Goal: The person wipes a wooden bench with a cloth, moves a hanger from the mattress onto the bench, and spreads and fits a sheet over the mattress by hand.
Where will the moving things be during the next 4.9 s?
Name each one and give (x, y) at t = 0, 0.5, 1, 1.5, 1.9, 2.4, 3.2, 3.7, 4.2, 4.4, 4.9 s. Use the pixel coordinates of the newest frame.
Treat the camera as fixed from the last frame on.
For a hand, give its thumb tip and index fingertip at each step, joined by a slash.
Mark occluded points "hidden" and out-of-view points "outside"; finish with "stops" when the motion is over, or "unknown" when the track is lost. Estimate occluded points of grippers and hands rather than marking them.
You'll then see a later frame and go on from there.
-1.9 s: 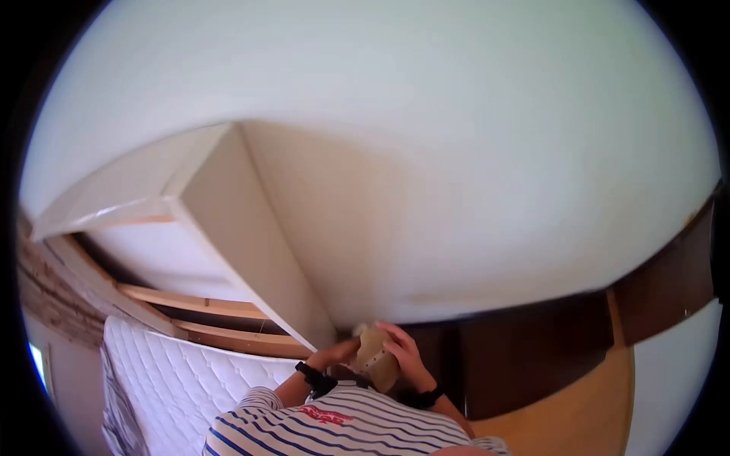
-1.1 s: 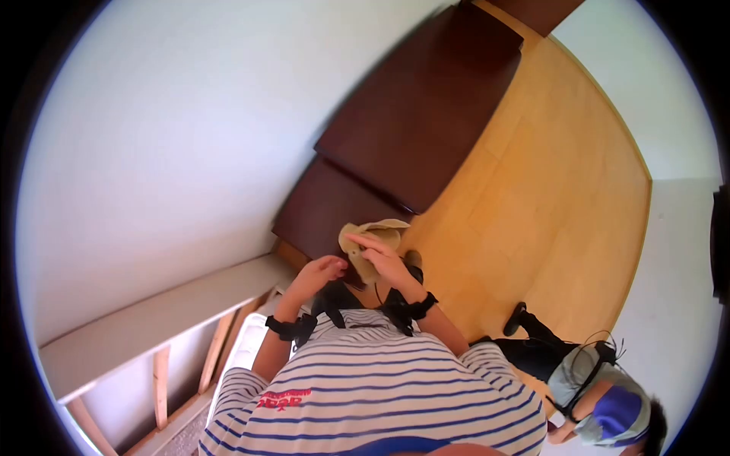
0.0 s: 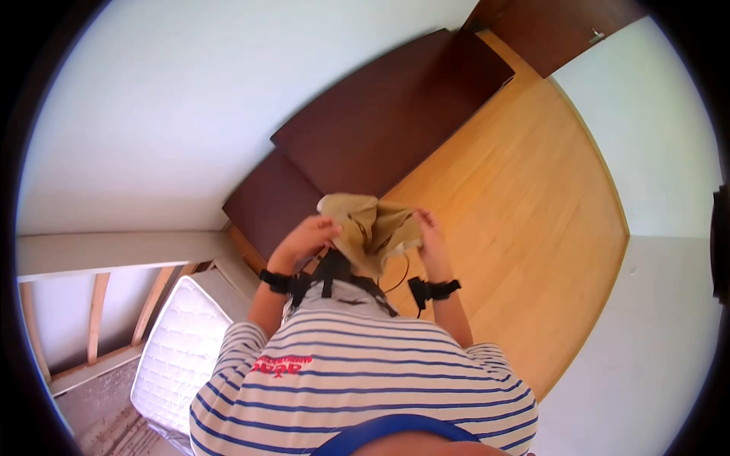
tan cloth: (370, 229) (346, 172) (341, 109) (379, 165) (357, 160) (359, 159) (325, 137) (328, 139) (358, 159) (357, 164) (366, 175)
left hand: (337, 229)/(341, 232) (287, 164)/(292, 166) (305, 150)/(308, 152) (374, 194)/(373, 197) (330, 177)/(324, 178) (360, 178)/(347, 167) (329, 147)/(317, 139) (329, 151)/(320, 143) (349, 175)/(342, 162) (343, 185)/(322, 188) (360, 209)/(356, 217)
right hand: (416, 215)/(413, 208) (403, 144)/(401, 140) (395, 93)/(391, 91) (418, 146)/(414, 147) (385, 116)/(382, 116) (375, 160)/(375, 152) (317, 125)/(315, 122) (326, 130)/(323, 128) (373, 147)/(371, 143) (383, 148)/(383, 141) (400, 153)/(405, 153)

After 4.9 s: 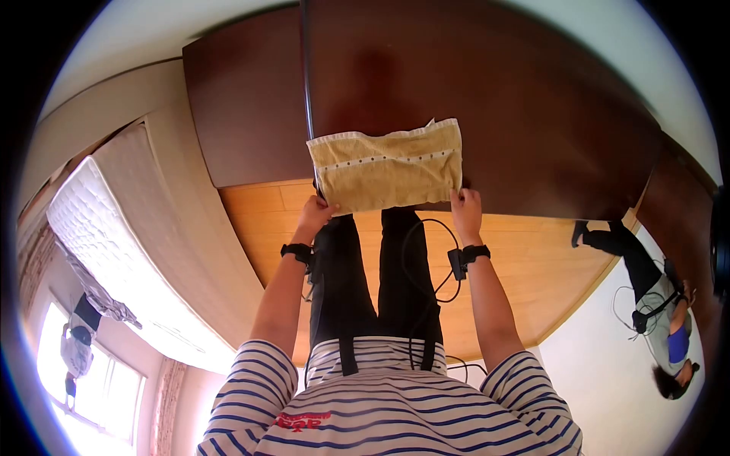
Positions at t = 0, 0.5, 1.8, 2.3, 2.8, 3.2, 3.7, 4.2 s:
tan cloth: (387, 168) (383, 191) (391, 101) (379, 155) (308, 254) (277, 352) (228, 357) (194, 334)
left hand: (336, 204)/(325, 206) (320, 223)/(323, 219) (348, 109)/(346, 84) (353, 171)/(354, 154) (290, 268)/(284, 249) (266, 390)/(252, 385) (232, 390)/(227, 388) (203, 363)/(201, 355)
right hand: (454, 192)/(460, 195) (457, 210)/(454, 220) (441, 116)/(455, 94) (389, 149)/(389, 131) (319, 275)/(318, 242) (288, 376)/(272, 360) (215, 371)/(206, 364) (179, 351)/(173, 341)

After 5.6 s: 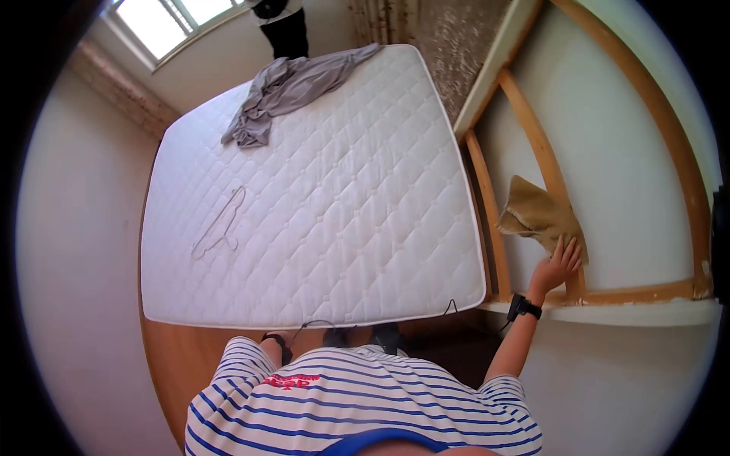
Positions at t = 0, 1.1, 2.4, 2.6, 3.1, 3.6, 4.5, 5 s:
tan cloth: (541, 219) (433, 233) stops
gray bed sheet: (285, 91) (285, 91) (285, 91) (285, 91) (271, 106) (274, 178) (270, 178) (214, 199)
left hand: (292, 342)/(289, 342) (258, 297)/(254, 287) (215, 242)/(213, 243) (219, 244)/(215, 243) (221, 245)/(216, 243) (219, 242)/(215, 241) (241, 220)/(258, 218) (195, 277)/(195, 266)
right hand: (561, 257)/(567, 236) (322, 260)/(325, 253) (325, 251)/(330, 249) (264, 172)/(264, 164) (259, 151)/(262, 149) (274, 296)/(278, 298) (297, 324)/(299, 318) (318, 296)/(320, 285)

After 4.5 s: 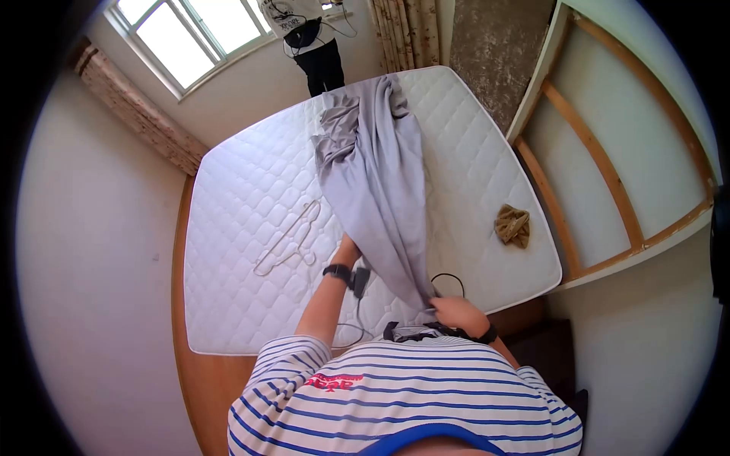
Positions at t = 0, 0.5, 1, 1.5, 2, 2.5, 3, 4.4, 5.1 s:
tan cloth: (512, 226) (512, 226) (512, 226) (512, 226) (513, 224) (533, 259) (598, 444) hidden hidden
gray bed sheet: (376, 177) (332, 187) (367, 215) (374, 216) (381, 209) (382, 200) (385, 192) (377, 219) (390, 225)
left hand: (357, 214)/(370, 215) (329, 267)/(327, 255) (381, 337)/(377, 324) (384, 341)/(380, 343) (413, 335)/(405, 338) (433, 316)/(430, 310) (462, 300)/(455, 301) (423, 347)/(427, 343) (354, 370)/(355, 366)
right hand: (437, 312)/(435, 307) (465, 273)/(463, 264) (397, 315)/(397, 313) (462, 319)/(459, 317) (508, 243)/(516, 224) (539, 289)/(544, 281) (580, 426)/(587, 426) (407, 318)/(402, 307) (383, 291)/(388, 289)

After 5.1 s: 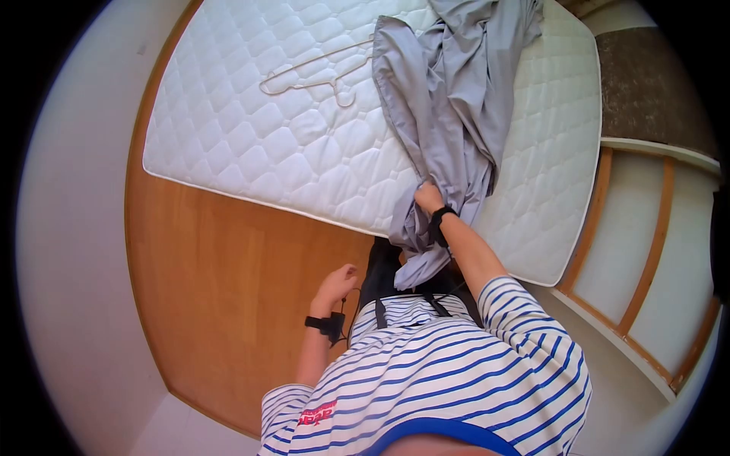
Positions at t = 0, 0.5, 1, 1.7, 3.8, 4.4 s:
gray bed sheet: (451, 114) (477, 111) (461, 131) (463, 90) (512, 191) (534, 173)
left hand: (354, 277)/(353, 269) (423, 182)/(432, 170) (346, 156)/(381, 145) (385, 231)/(385, 225) (294, 227)/(295, 222) (387, 186)/(388, 186)
right hand: (419, 189)/(424, 189) (420, 295)/(413, 291) (434, 286)/(422, 271) (376, 207)/(378, 201) (531, 344)/(529, 340) (533, 309)/(525, 307)

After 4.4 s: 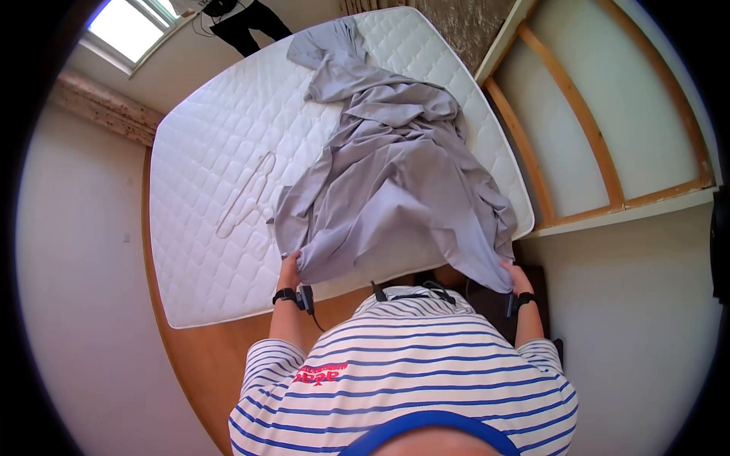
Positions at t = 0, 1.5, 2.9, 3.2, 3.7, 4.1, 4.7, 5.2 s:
gray bed sheet: (394, 165) (348, 69) (379, 171) (389, 171) (401, 162) (397, 145) (402, 162) (358, 184)
left hand: (300, 253)/(306, 253) (107, 231)/(111, 233) (282, 308)/(288, 310) (285, 301)/(290, 304) (343, 304)/(344, 304) (383, 283)/(378, 283) (430, 315)/(434, 303) (321, 371)/(320, 365)
right hand: (501, 263)/(497, 268) (642, 120)/(641, 114) (501, 268)/(503, 271) (531, 241)/(528, 245) (493, 301)/(494, 302) (497, 280)/(497, 282) (424, 282)/(423, 276) (368, 289)/(370, 286)

